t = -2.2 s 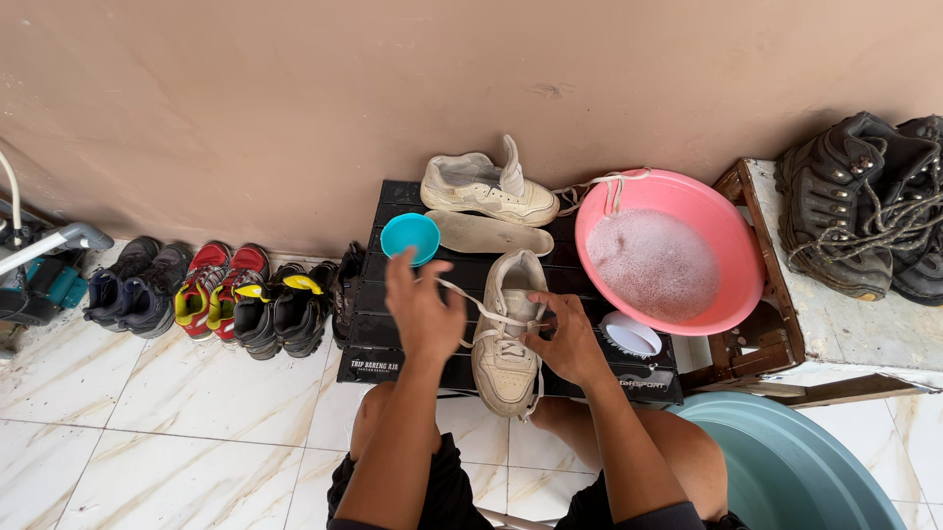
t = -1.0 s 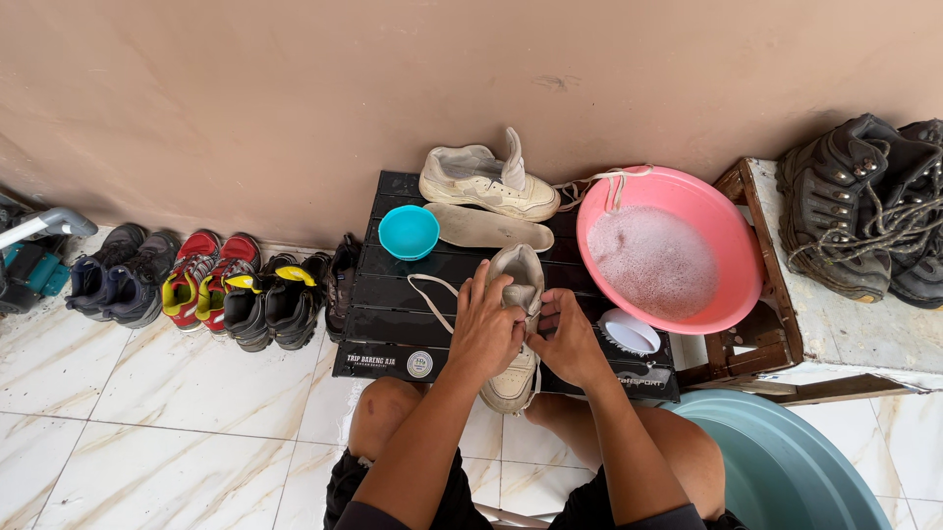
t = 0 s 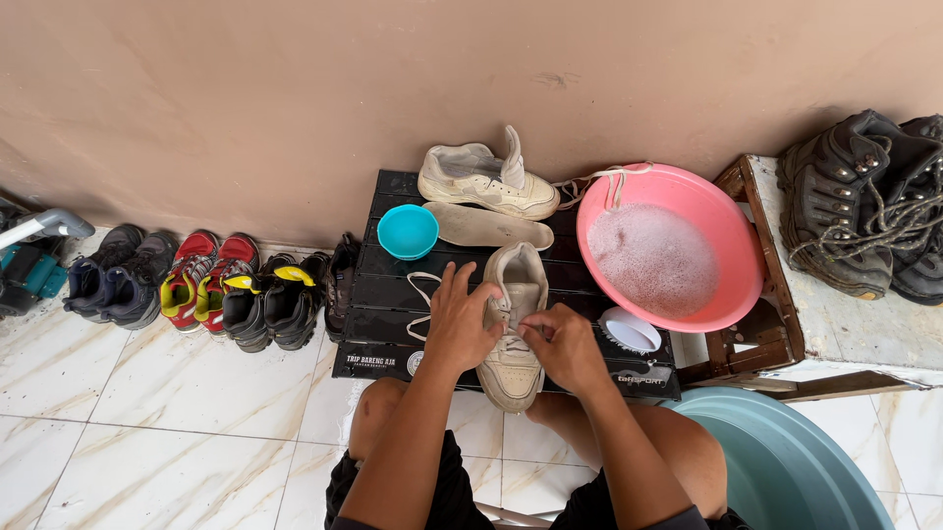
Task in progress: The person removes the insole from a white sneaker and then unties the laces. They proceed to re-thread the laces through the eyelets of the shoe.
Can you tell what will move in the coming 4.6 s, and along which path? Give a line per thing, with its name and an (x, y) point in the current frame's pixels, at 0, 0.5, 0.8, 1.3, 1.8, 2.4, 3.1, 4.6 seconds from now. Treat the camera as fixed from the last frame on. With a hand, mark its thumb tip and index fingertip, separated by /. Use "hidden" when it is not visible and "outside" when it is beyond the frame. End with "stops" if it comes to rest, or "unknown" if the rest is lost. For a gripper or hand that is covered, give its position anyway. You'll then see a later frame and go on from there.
left hand: (502, 327)/(498, 297) (509, 317)/(504, 278) stops
right hand: (524, 330)/(521, 325) (513, 337)/(513, 334) (518, 333)/(517, 331) (520, 329)/(519, 326) (542, 321)/(542, 316) (520, 334)/(520, 332) (516, 333)/(514, 315) (527, 329)/(524, 314)

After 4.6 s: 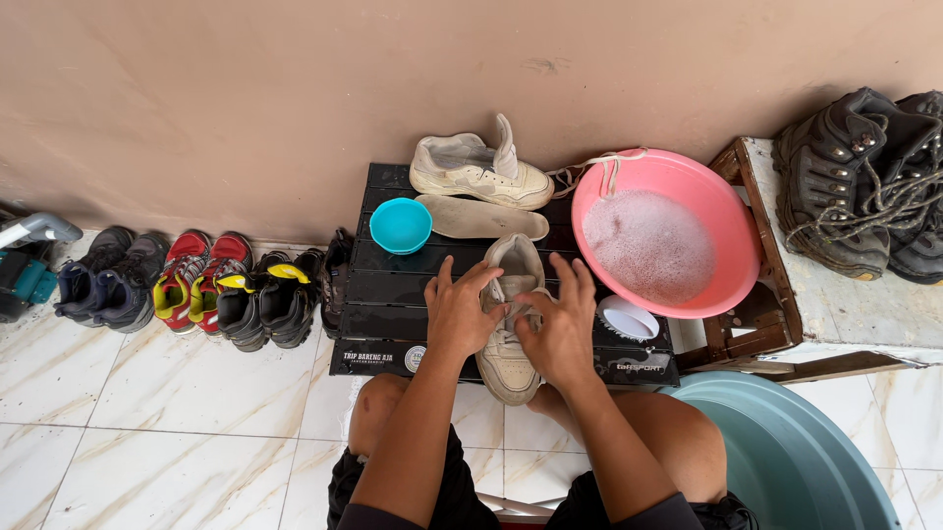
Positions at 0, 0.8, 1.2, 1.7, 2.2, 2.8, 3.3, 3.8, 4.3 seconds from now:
left hand: (506, 308)/(500, 270) (506, 309)/(500, 270) (504, 310)/(500, 270) (491, 314)/(501, 267) (492, 327)/(500, 269) (499, 323)/(502, 271) (498, 319)/(502, 270) (495, 323)/(501, 271) (503, 325)/(501, 269)
right hand: (522, 319)/(519, 304) (531, 309)/(530, 293) (538, 300)/(537, 301) (515, 326)/(512, 312) (517, 325)/(519, 324) (522, 327)/(522, 325) (530, 316)/(525, 311) (525, 326)/(523, 323) (524, 323)/(521, 320)

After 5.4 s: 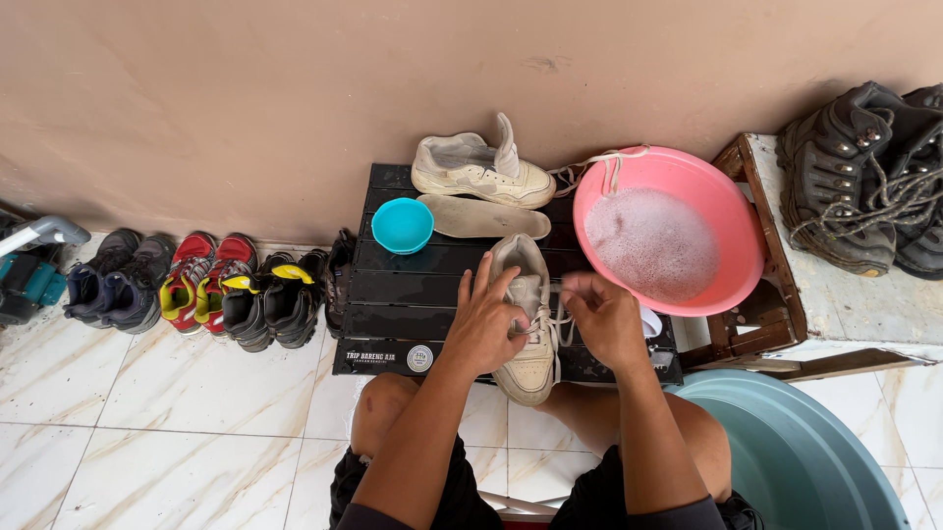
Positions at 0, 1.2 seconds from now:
white shoelace: (548, 322) (522, 315)
left hand: (524, 341)/(524, 330) (492, 315)/(497, 298)
right hand: (561, 297)/(560, 285) (528, 320)/(548, 280)

